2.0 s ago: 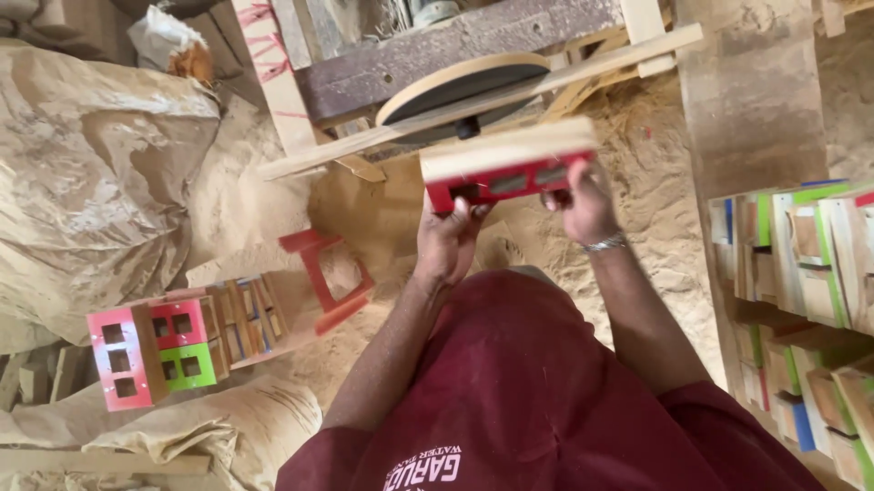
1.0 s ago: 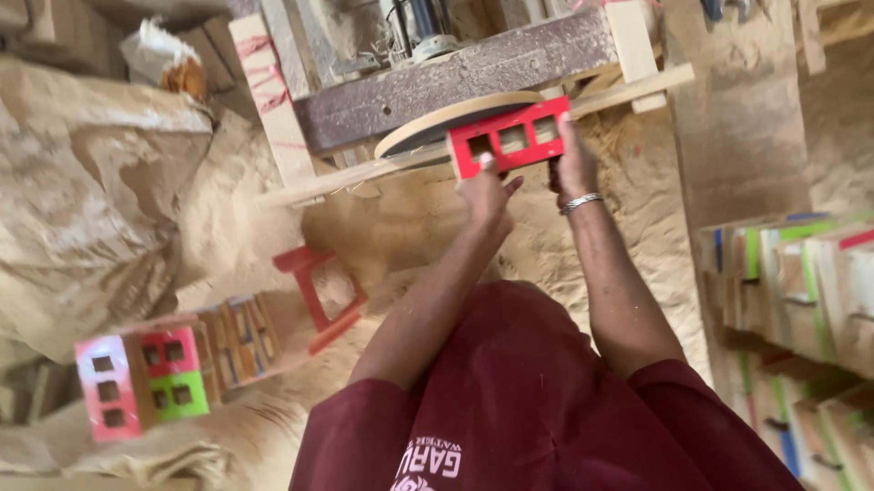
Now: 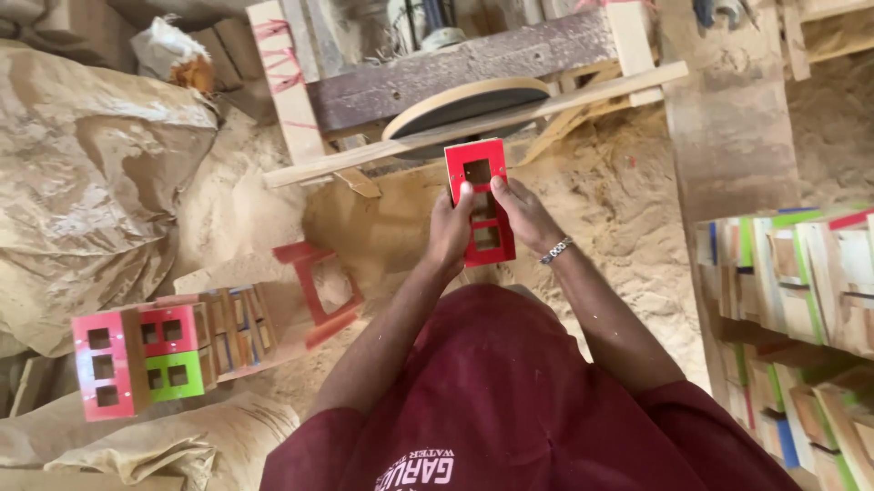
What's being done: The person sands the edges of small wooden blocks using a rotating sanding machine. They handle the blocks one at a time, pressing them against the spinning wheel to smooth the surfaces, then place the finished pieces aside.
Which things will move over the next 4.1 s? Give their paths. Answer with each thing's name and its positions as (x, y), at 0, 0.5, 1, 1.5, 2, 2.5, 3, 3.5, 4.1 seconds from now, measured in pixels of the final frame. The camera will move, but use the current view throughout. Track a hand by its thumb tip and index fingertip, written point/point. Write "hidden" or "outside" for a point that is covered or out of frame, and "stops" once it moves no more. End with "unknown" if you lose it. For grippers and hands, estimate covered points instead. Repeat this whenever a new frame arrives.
red-faced wooden block with three square holes: (481, 202) (453, 172) (477, 164) (504, 164) (520, 165) (456, 214) (439, 157) (444, 148) (483, 115)
left hand: (466, 186)/(476, 182) (438, 157)/(449, 166) (464, 155)/(468, 167) (491, 150)/(493, 160) (510, 151)/(511, 157) (455, 219)/(456, 224) (408, 168)/(418, 164) (421, 154)/(432, 156) (463, 121)/(471, 123)
right hand: (495, 175)/(483, 181) (465, 142)/(466, 177) (491, 138)/(481, 168) (516, 130)/(502, 156) (533, 133)/(521, 156) (472, 226)/(468, 198) (484, 150)/(468, 154) (485, 137)/(476, 144) (535, 103)/(520, 114)

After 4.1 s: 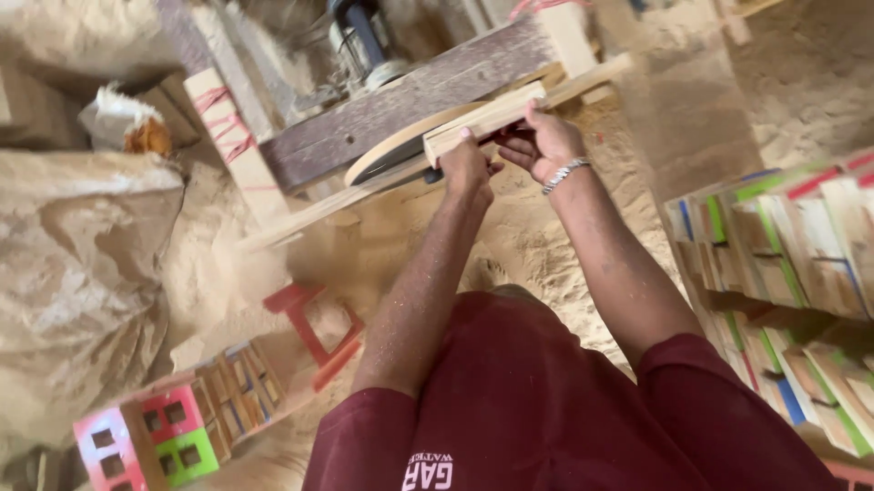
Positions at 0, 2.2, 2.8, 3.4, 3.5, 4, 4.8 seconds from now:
red-faced wooden block with three square holes: (113, 457) (113, 457) (69, 309) (282, 286) (353, 266) (457, 234) (458, 153)
left hand: (465, 132)/(473, 133) (458, 240)/(462, 252) (127, 304)/(87, 304) (279, 285)/(290, 290) (343, 266)/(353, 270) (429, 250)/(435, 254) (441, 180)/(444, 180)
right hand: (536, 107)/(522, 120) (786, 258)/(855, 235) (530, 295)/(540, 287) (402, 313)/(395, 252) (404, 302)/(402, 246) (502, 239)/(495, 223) (518, 126)/(497, 165)

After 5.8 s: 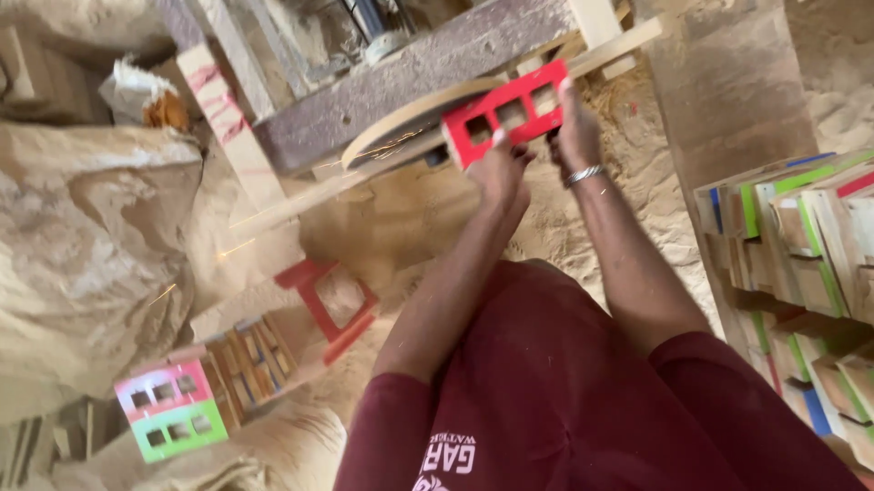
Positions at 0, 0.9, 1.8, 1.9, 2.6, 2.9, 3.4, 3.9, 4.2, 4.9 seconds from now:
red-faced wooden block with three square holes: (509, 115) (409, 191) (534, 125) (542, 117) (523, 229) (482, 215) (477, 206) (511, 202) (520, 197) (553, 240)
left hand: (500, 128)/(499, 129) (401, 201)/(404, 200) (520, 147)/(516, 147) (528, 141)/(523, 142) (502, 227)/(494, 200) (462, 199)/(474, 196) (458, 195)/(466, 202) (495, 193)/(500, 198) (509, 189)/(512, 194) (542, 232)/(537, 208)
right hand: (572, 76)/(551, 106) (460, 159)/(456, 188) (585, 94)/(577, 127) (594, 88)/(585, 123) (530, 222)/(538, 189) (497, 187)/(482, 202) (487, 177)/(482, 208) (527, 172)/(513, 198) (540, 166)/(523, 188) (573, 213)/(562, 201)

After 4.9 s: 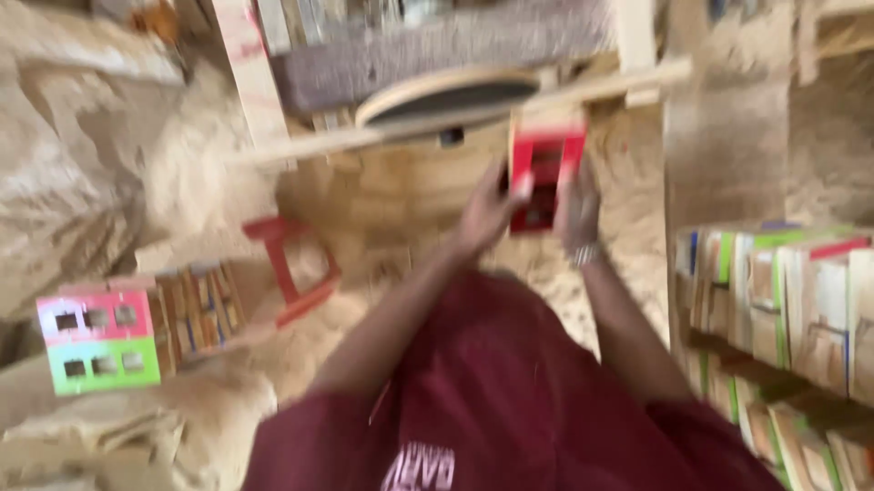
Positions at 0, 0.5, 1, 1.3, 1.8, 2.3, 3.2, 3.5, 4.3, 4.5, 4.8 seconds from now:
red-faced wooden block with three square holes: (544, 170) (464, 160) (454, 132) (465, 124) (497, 115) (438, 202) (359, 106) (358, 92) (404, 57) (430, 51) (457, 44)
left hand: (530, 175)/(529, 152) (444, 152)/(457, 151) (439, 120)/(448, 131) (449, 114)/(458, 127) (481, 104)/(484, 121) (397, 196)/(402, 177) (319, 123)/(336, 116) (318, 109)/(335, 100) (362, 75)/(381, 74) (387, 71)/(404, 70) (417, 65)/(433, 67)
right hand: (566, 158)/(556, 149) (484, 139)/(474, 156) (476, 101)/(464, 133) (486, 96)/(470, 122) (518, 88)/(498, 108) (459, 179)/(463, 171) (419, 87)/(409, 123) (419, 71)/(407, 106) (465, 34)/(450, 72) (492, 27)/(474, 65) (521, 17)/(503, 54)

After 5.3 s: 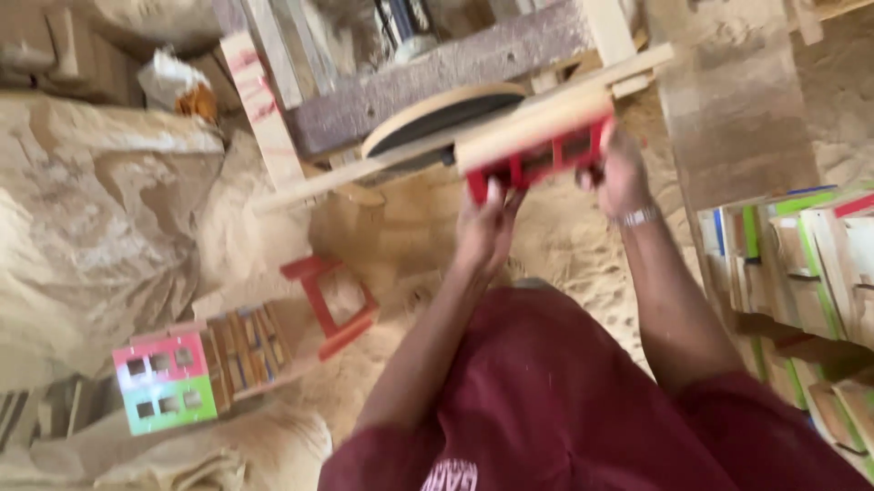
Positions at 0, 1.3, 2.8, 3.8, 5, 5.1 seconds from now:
red-faced wooden block with three square holes: (537, 143) (472, 214) (497, 177) (459, 232) (448, 131) (456, 130)
left hand: (492, 180)/(487, 153) (452, 213)/(458, 198) (480, 174)/(480, 181) (465, 240)/(469, 239) (425, 145)/(437, 148) (436, 143)/(448, 147)
right hand: (606, 122)/(578, 123) (479, 198)/(473, 188) (505, 149)/(499, 173) (470, 242)/(474, 213) (487, 117)/(477, 129) (497, 114)/(485, 127)

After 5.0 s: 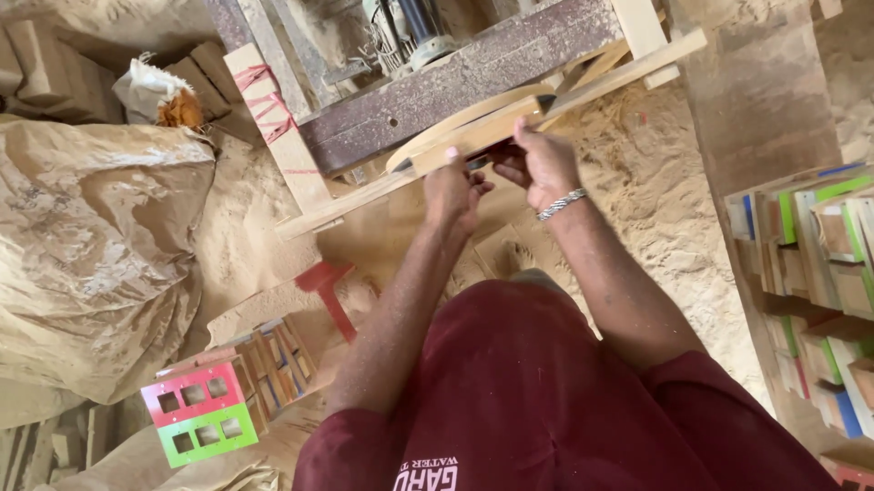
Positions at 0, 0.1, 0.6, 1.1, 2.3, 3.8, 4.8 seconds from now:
red-faced wooden block with three square holes: (478, 136) (487, 135) (538, 111) (706, 248) hidden hidden hidden
green-faced wooden block with three square holes: (208, 435) (208, 435) (208, 435) hidden hidden (174, 349) (362, 182)
left hand: (453, 151)/(465, 154) (465, 149)/(476, 152) (521, 117)/(530, 117) (610, 284)/(625, 238) (635, 296)/(652, 276) (248, 324)/(231, 336) (367, 199)/(367, 196)
right hand: (521, 121)/(510, 134) (532, 118)/(519, 131) (592, 86)/(574, 98) (834, 274)/(777, 213) outside (465, 220)/(469, 205) (434, 156)/(425, 168)

